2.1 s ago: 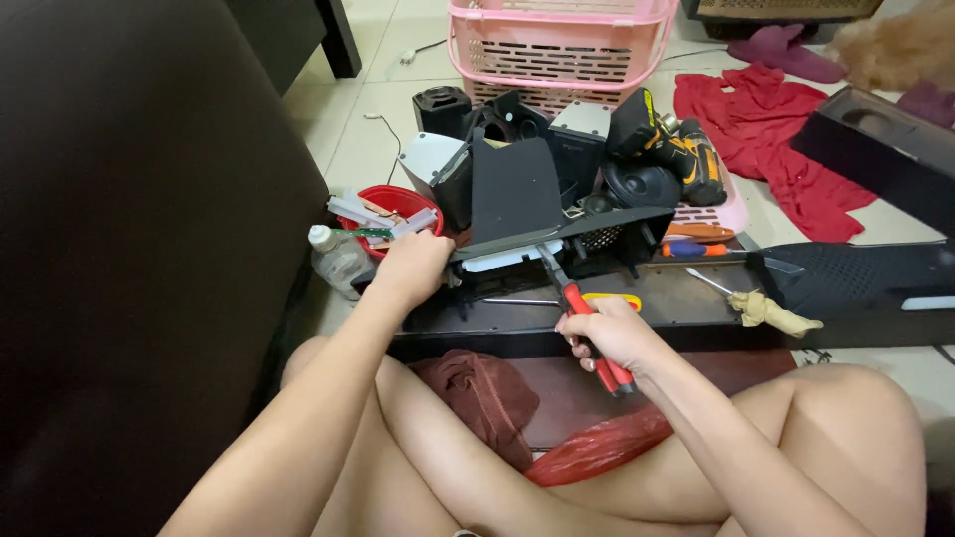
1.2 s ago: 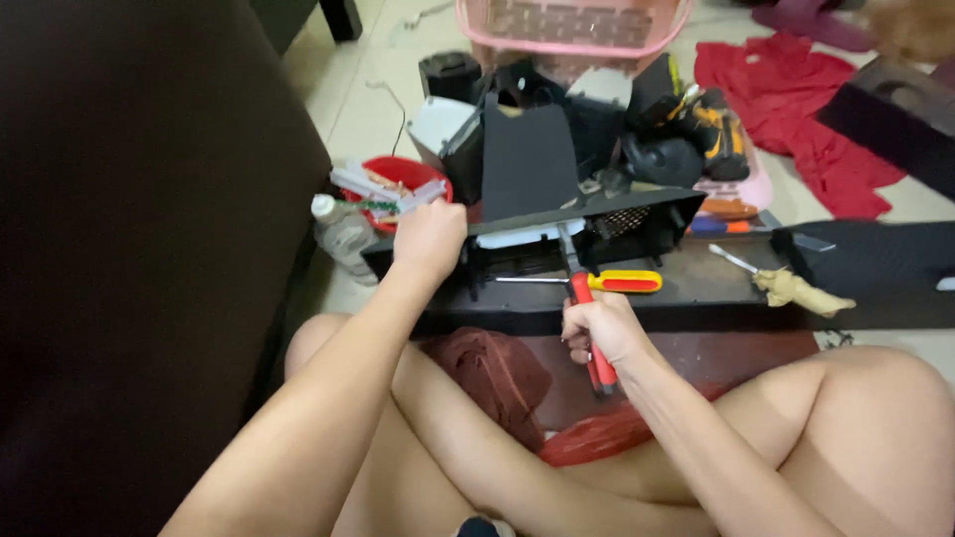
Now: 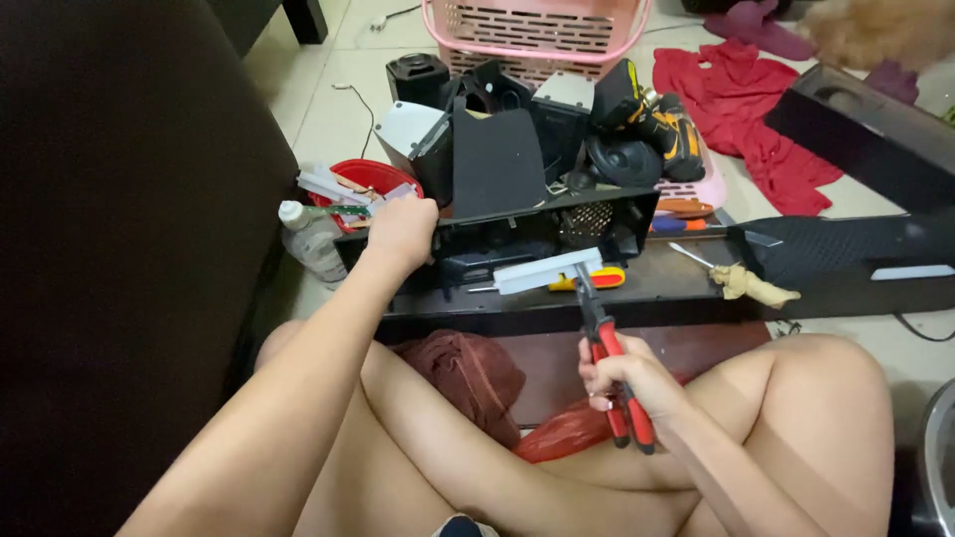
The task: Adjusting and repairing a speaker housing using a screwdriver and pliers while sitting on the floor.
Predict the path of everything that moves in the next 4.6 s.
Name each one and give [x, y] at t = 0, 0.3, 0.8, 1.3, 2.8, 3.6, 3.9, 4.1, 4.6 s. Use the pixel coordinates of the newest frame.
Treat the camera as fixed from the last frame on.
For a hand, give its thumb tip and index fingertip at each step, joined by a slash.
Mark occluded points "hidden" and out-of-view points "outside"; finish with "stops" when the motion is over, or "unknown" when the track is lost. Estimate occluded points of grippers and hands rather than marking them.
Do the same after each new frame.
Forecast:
red-handled pliers: [606, 346] [623, 294] [586, 300] [585, 319] hidden [671, 222] stops
black plastic speaker panel: [510, 239] [502, 246] [506, 259] [506, 259] [515, 257] [551, 364] [570, 340] [582, 333] [587, 322]
white plastic strip: [546, 272] [572, 213] [536, 222] [391, 180] hidden [401, 214] stops
left hand: [419, 252]/[417, 227] [424, 251]/[429, 218] [483, 189]/[506, 238] [378, 183]/[361, 203] [465, 229]/[462, 216] [411, 273]/[400, 256] [411, 338]/[418, 343] [414, 328]/[423, 333] [412, 325]/[418, 306]
right hand: [600, 383]/[586, 359] [606, 326]/[594, 298] [573, 331]/[553, 305] [583, 349]/[560, 328] [714, 207]/[717, 230] [704, 323]/[700, 329] [732, 348]/[711, 339] [740, 346]/[716, 323] [747, 341]/[729, 327]

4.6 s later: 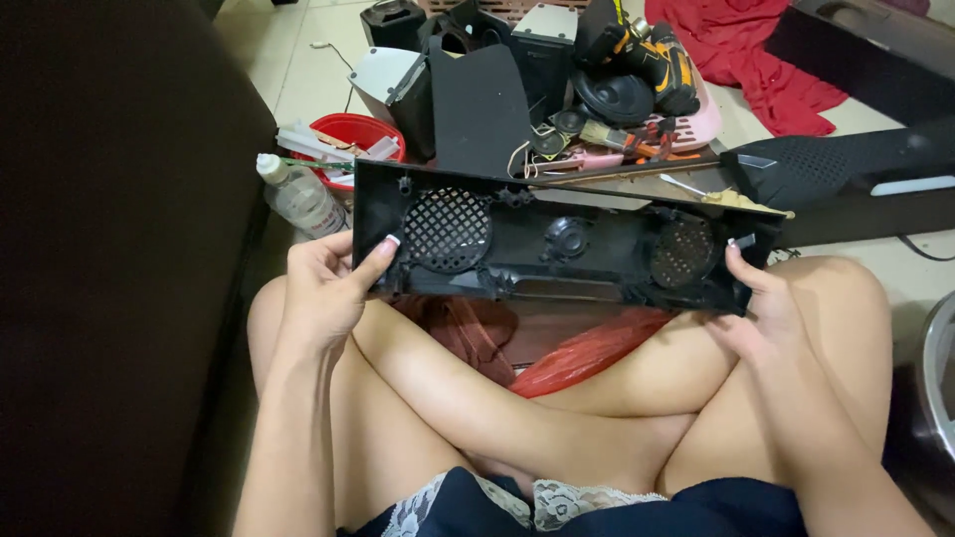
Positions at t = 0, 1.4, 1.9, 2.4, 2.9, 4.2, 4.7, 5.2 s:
black plastic speaker panel: [564, 239] [529, 255] [531, 263] [531, 258] [526, 242] outside [488, 10] [487, 9]
left hand: [386, 252]/[392, 234] [317, 248]/[367, 264] [343, 250]/[379, 268] [333, 253]/[371, 243] [323, 260]/[367, 246] [341, 239]/[371, 240] [339, 231]/[373, 232] [353, 235]/[378, 252]
right hand: [730, 252]/[713, 241] [700, 270]/[675, 252] [685, 258]/[669, 259] [703, 246]/[667, 245] [773, 217]/[688, 223] [546, 4]/[539, 26] [529, 34]/[518, 58] [555, 106]/[551, 124]

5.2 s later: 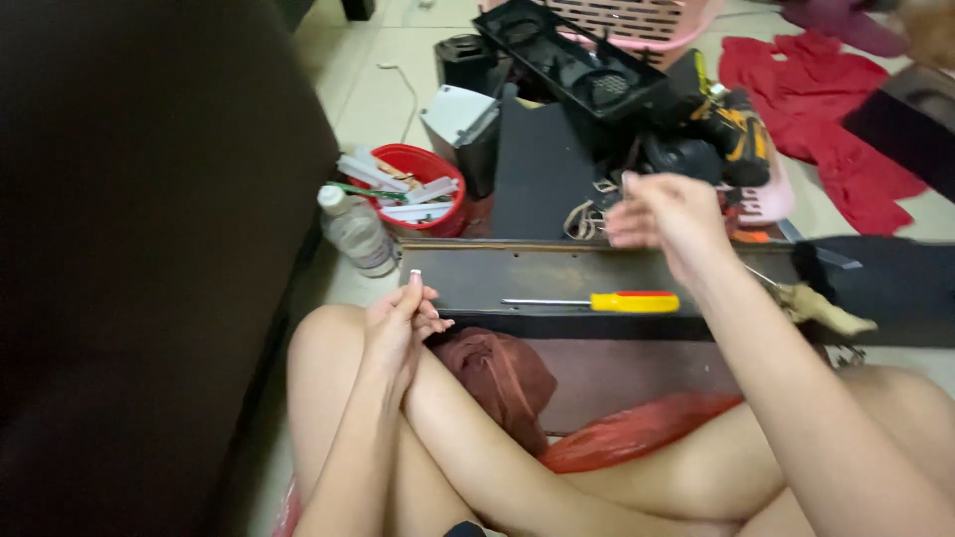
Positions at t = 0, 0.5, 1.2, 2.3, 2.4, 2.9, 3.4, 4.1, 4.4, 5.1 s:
black speaker panel with green circuit strips: [888, 276] [888, 276] [888, 276] outside outside outside stops
screwdriver with cloth-wrapped handle: [806, 306] [806, 306] [806, 306] [806, 306] [806, 306] [749, 307] [756, 305] outside [951, 416] [875, 394]
long black speaker cabinet: [746, 291] [746, 291] [755, 288] [717, 303] [717, 303] [701, 305] stops
left hand: [411, 276]/[432, 295] [572, 322]/[556, 234] [700, 327]/[704, 234] [646, 329]/[661, 246] [647, 334]/[659, 245] [655, 334]/[659, 245] [647, 335]/[656, 245] [767, 361]/[747, 249] [774, 358]/[746, 249] [766, 352]/[739, 248]
right hand: [635, 179]/[626, 194] [812, 339]/[787, 351] [814, 307]/[830, 301] [814, 302]/[833, 299] [802, 307]/[821, 297] [760, 317]/[780, 305] [772, 334]/[796, 318] outside outside [888, 414]/[896, 392]

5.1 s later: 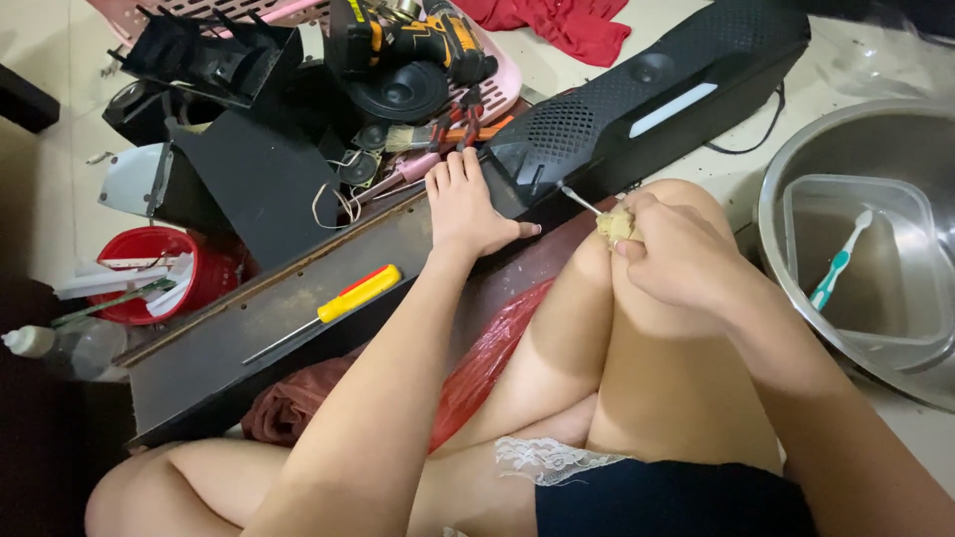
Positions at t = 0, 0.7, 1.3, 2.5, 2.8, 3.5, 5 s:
screwdriver with cloth-wrapped handle: [615, 224] [557, 247] [578, 201] [657, 176] [702, 165] [724, 147] [730, 109]
right hand: [620, 240]/[630, 211] [519, 286]/[539, 263] [576, 219]/[577, 212] [687, 198]/[661, 199] [706, 190]/[691, 177] [710, 164]/[707, 165] [725, 112]/[744, 118]

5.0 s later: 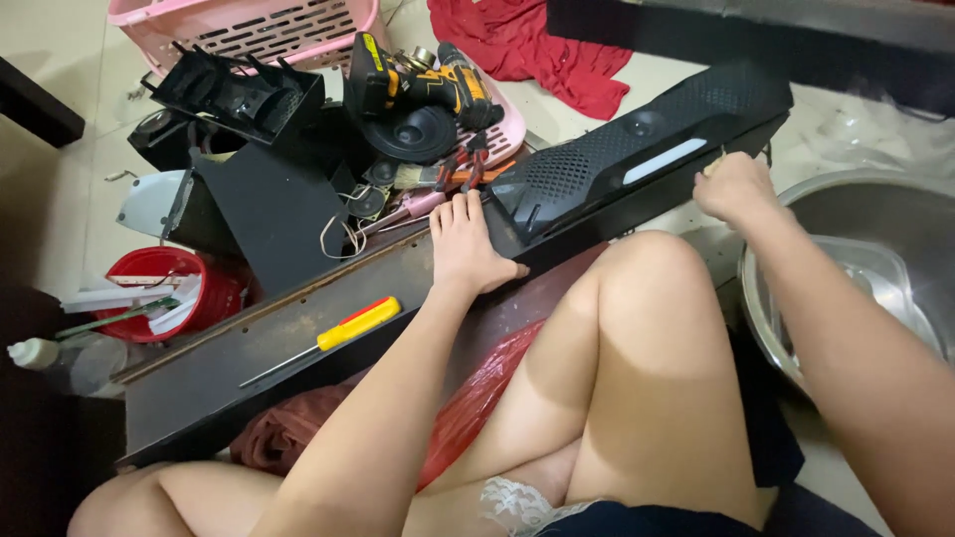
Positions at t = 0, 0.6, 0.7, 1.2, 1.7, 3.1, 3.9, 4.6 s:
black speaker panel with green circuit strips: [645, 140] [645, 140] [645, 140] [645, 140] [645, 140] [645, 140] [638, 143] [652, 105]
screwdriver with cloth-wrapped handle: [715, 166] [710, 162] [709, 161] [704, 157] [703, 167] [705, 173] [625, 252] [626, 266]
left hand: [527, 272]/[473, 193] [520, 262]/[469, 189] [520, 261]/[469, 189] [521, 263]/[466, 189] [520, 262]/[466, 187] [542, 259]/[464, 181] [534, 251]/[485, 172] [570, 186]/[512, 102]
right hand: [711, 168]/[728, 174] [757, 162]/[773, 139] [747, 164]/[767, 148] [702, 187]/[706, 197] [694, 182]/[707, 186] [707, 200]/[733, 209] [645, 272]/[637, 270] [609, 298]/[617, 287]

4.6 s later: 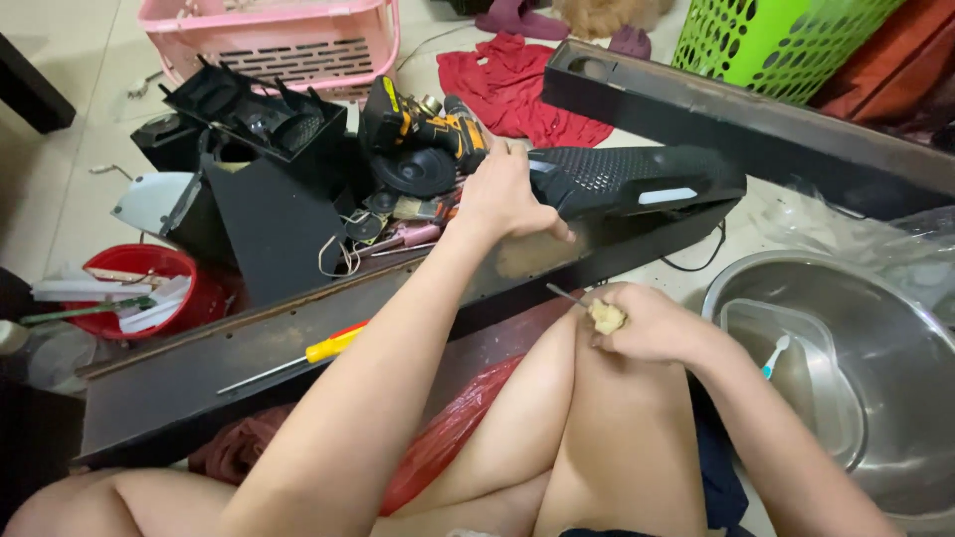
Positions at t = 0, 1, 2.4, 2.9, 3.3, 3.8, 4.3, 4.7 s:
black speaker panel with green circuit strips: [634, 179] [488, 137] [429, 184] [429, 212] [438, 269] [457, 273] stops
screwdriver with cloth-wrapped handle: [604, 315] [567, 299] [530, 243] [530, 243] hidden hidden hidden hidden
left hand: [564, 238]/[518, 159] [366, 198]/[392, 244] [176, 293]/[316, 340] [243, 303]/[282, 310] [265, 278]/[295, 295] [286, 271]/[312, 297] [291, 278]/[304, 298] [285, 276]/[289, 293]
right hand: [589, 341]/[595, 332] [551, 319]/[560, 319] [422, 220]/[440, 215] [417, 246]/[440, 238] [591, 250]/[590, 244] [660, 201]/[700, 205] [663, 207]/[699, 225] [659, 201]/[710, 210]

